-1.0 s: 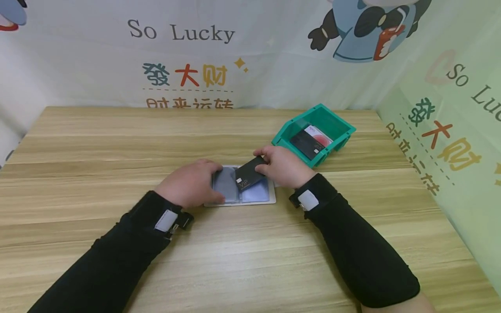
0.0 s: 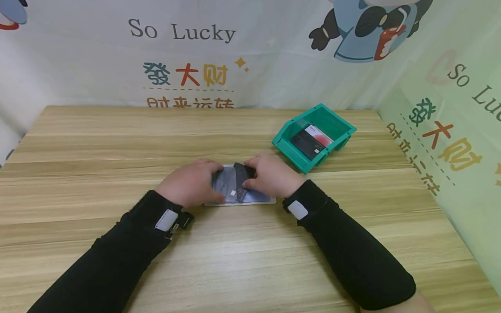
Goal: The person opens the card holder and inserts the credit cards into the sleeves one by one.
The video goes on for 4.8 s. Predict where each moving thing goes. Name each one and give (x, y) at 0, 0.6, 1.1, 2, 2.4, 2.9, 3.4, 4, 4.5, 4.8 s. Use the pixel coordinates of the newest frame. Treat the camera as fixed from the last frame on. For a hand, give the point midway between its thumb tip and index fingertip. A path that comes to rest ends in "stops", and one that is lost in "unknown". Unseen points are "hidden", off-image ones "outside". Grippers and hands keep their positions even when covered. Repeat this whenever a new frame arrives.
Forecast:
black credit card: (243, 181) (237, 183) (234, 182) (227, 182) stops
black credit card: (308, 144) (308, 144) (308, 144) (308, 144) (308, 144) (308, 144) (301, 142) (305, 143) (309, 139) (311, 132)
right hand: (238, 173) (234, 170) (234, 166) (228, 179) (245, 152) (303, 146) (301, 152) (300, 141) (304, 136) (305, 129)

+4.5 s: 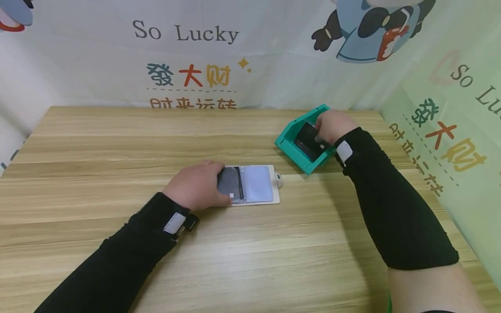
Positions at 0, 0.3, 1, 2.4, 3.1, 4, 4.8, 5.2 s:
black credit card: (312, 139) (314, 132) (266, 147) (232, 179) (233, 180) (242, 181) (247, 182) (250, 182)
left hand: (224, 182) (224, 182) (231, 167) (224, 165) (226, 167) (231, 170) (235, 171) (237, 173)
right hand: (306, 137) (308, 130) (266, 140) (258, 176) (258, 176) (260, 173) (262, 170) (262, 167)

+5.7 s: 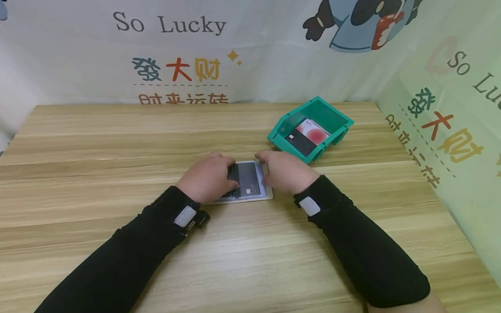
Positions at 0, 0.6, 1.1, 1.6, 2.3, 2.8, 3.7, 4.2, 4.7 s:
black credit card: (247, 179) (249, 179) (250, 180) (251, 180) (251, 180) (251, 180) (249, 177) (243, 179) (224, 180)
left hand: (231, 173) (234, 176) (235, 185) (232, 180) (236, 181) (237, 180) (236, 176) (219, 177) (210, 165)
right hand: (253, 165) (251, 167) (249, 168) (250, 168) (250, 162) (252, 155) (245, 158) (235, 155) (224, 167)

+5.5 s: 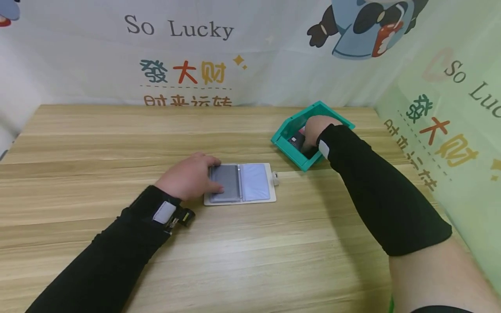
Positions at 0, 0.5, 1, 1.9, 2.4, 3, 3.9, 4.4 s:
black credit card: (299, 143) (300, 143) (297, 143) (304, 130) (279, 146) (256, 170) (250, 179) (244, 181)
right hand: (299, 148) (295, 144) (295, 147) (300, 129) (270, 139) (247, 157) (241, 163) (237, 165)

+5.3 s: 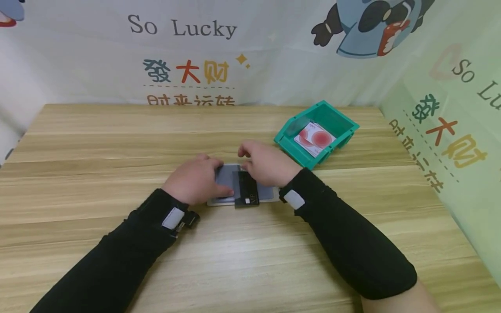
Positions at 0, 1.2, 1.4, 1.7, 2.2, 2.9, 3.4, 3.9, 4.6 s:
black credit card: (246, 188) (239, 181) (235, 182) (230, 182) (228, 184) (226, 184) (227, 183) (219, 177) hidden
left hand: (224, 177) (224, 174) (224, 173) (223, 173) (222, 175) (220, 171) (222, 163) (214, 158) (236, 170)
right hand: (236, 164) (235, 179) (235, 178) (232, 176) (233, 177) (230, 183) (231, 184) (252, 181) (248, 188)

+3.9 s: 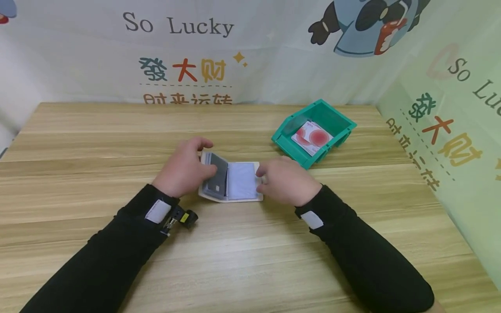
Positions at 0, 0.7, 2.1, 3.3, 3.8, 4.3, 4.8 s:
left hand: (211, 157) (233, 170) (234, 175) stops
right hand: (250, 181) (246, 188) (236, 175) stops

